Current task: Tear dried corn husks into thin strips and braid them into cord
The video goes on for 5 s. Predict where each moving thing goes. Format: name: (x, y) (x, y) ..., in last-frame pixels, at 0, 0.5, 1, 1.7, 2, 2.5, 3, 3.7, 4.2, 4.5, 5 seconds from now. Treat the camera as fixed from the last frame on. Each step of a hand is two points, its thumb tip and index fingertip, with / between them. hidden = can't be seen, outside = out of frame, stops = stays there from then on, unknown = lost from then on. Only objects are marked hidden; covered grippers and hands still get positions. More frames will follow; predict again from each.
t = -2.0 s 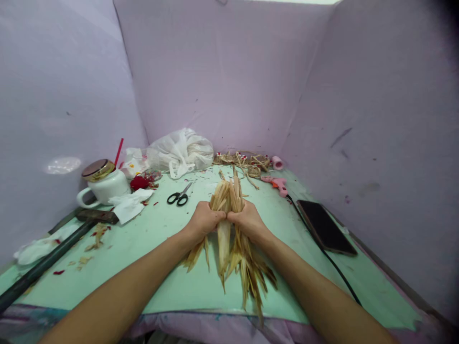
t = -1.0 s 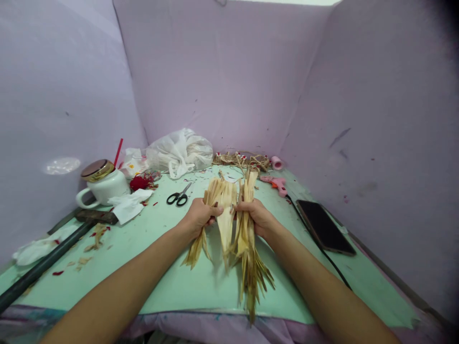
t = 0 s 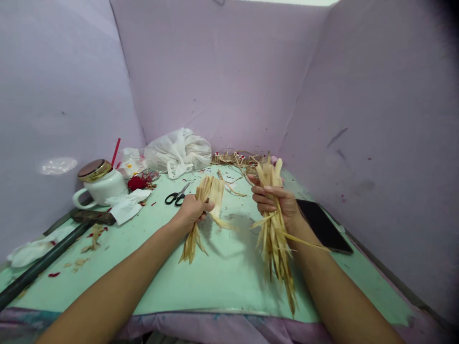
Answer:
bunch of wide dried corn husks: (201, 210) (208, 213) (212, 216) (212, 214) (208, 214) (198, 212) (196, 211) (209, 219) (207, 221) (212, 221) (212, 220)
bundle of thin corn husk strips: (273, 223) (249, 234) (245, 238) (247, 236) (254, 234) (287, 225) (317, 218) (246, 238) stops
left hand: (215, 206)/(207, 205) (222, 211)/(214, 210) (226, 213)/(218, 214) (225, 211)/(217, 211) (224, 210)/(216, 210) (214, 205)/(208, 205) (209, 202)/(203, 201) (227, 215)/(222, 214) (226, 211)/(224, 213) (228, 212)/(229, 213) (225, 213)/(224, 208)
right hand: (268, 192)/(255, 180) (231, 206)/(239, 203) (226, 214)/(230, 208) (228, 211)/(233, 206) (232, 210)/(241, 203) (287, 198)/(282, 189) (313, 188)/(314, 182) (226, 211)/(228, 207) (233, 201)/(237, 202) (229, 202)/(238, 206) (229, 206)/(236, 205)

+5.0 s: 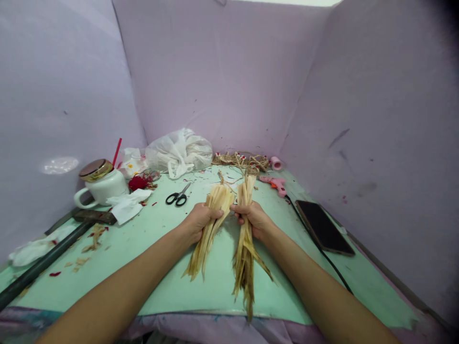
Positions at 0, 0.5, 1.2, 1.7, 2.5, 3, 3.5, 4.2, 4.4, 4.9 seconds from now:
right hand: (229, 207)/(236, 206) (228, 210)/(231, 206) (226, 215)/(227, 208) (227, 215)/(226, 209) (233, 208)/(239, 201) (227, 211)/(234, 205) (227, 211)/(234, 205) (228, 213)/(230, 207) stops

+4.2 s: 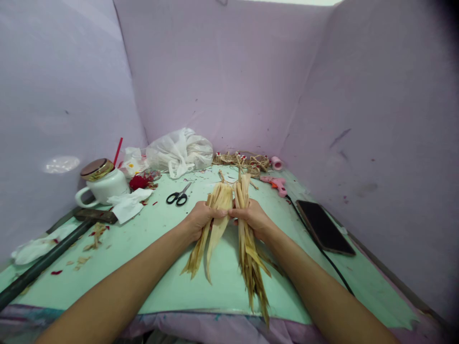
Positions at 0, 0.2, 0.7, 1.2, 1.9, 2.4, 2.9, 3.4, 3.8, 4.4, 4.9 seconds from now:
bunch of wide dried corn husks: (214, 222) (214, 222) (214, 222) (212, 221) (207, 220) (212, 220) (215, 221) (215, 221) (214, 221) (208, 219) (203, 220)
bundle of thin corn husk strips: (246, 239) (245, 239) (244, 239) (247, 239) (292, 225) (253, 241) (249, 241) (248, 241) (245, 241) (253, 237) (296, 228)
left hand: (229, 215)/(229, 208) (229, 217)/(229, 209) (230, 218)/(232, 209) (230, 215)/(229, 208) (223, 210)/(218, 208) (227, 212)/(223, 210) (231, 216)/(227, 212) (230, 214)/(225, 213) (231, 216)/(229, 212) (225, 211)/(223, 209) (216, 207)/(216, 205)
right hand: (228, 213)/(230, 207) (227, 214)/(229, 208) (227, 216)/(229, 209) (233, 210)/(237, 203) (280, 195)/(275, 183) (240, 214)/(237, 203) (228, 213)/(232, 207) (229, 214)/(232, 208) (229, 214)/(230, 210) (241, 206)/(241, 199) (298, 198)/(291, 187)

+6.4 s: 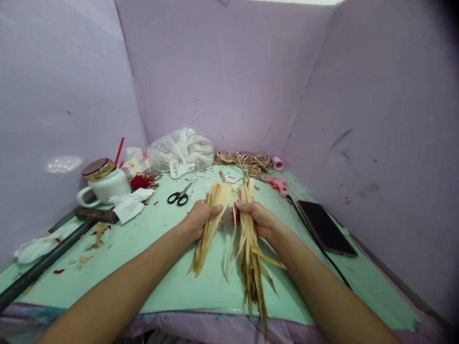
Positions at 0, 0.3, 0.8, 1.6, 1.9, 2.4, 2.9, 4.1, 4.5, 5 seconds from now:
bunch of wide dried corn husks: (211, 222) (209, 221) (213, 223) (219, 227) stops
bundle of thin corn husk strips: (248, 241) (256, 229) (246, 239) (252, 238) (250, 240) (249, 241) (246, 241) stops
left hand: (225, 208)/(223, 206) (221, 207)/(218, 208) (226, 209)/(225, 206) (228, 216)/(234, 211) (228, 215)/(230, 209) (229, 217)/(230, 210) (229, 217)/(230, 210) (228, 211)/(226, 208) (225, 213)/(225, 208) (224, 213)/(222, 208)
right hand: (234, 205)/(232, 208) (247, 190)/(253, 195) (234, 204)/(235, 201) (233, 207)/(238, 201) (229, 210)/(238, 207) (230, 213)/(237, 208) (230, 215)/(231, 208) (232, 208)/(239, 205) stops

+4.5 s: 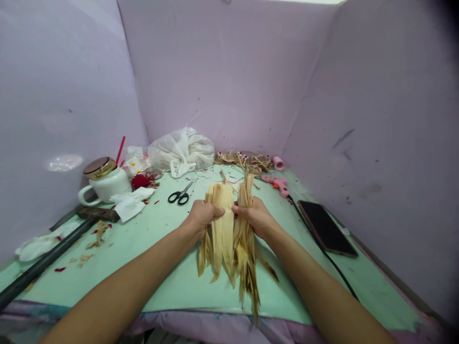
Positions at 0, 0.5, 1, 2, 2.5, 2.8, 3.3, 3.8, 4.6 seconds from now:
bundle of thin corn husk strips: (246, 238) (245, 238) (247, 237) (264, 235) (248, 241) (246, 242) (245, 242) (247, 242) (255, 236)
right hand: (231, 209)/(237, 206) (232, 210)/(237, 203) (236, 207)/(241, 202) (250, 195)/(246, 190) (230, 212)/(231, 208) (228, 216)/(232, 210) (230, 216)/(232, 210) (232, 213)/(232, 207) (240, 207)/(245, 201)

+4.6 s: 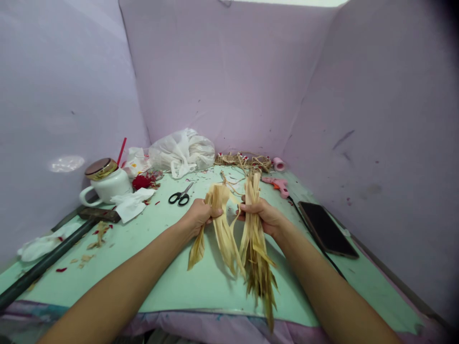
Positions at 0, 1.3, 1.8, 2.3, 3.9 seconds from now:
left hand: (225, 211)/(218, 211) (229, 216)/(226, 216) (224, 212)/(224, 210) (229, 215)/(229, 208) (230, 212)/(226, 207)
right hand: (239, 208)/(244, 201) (230, 215)/(236, 212) (233, 212)/(241, 206) stops

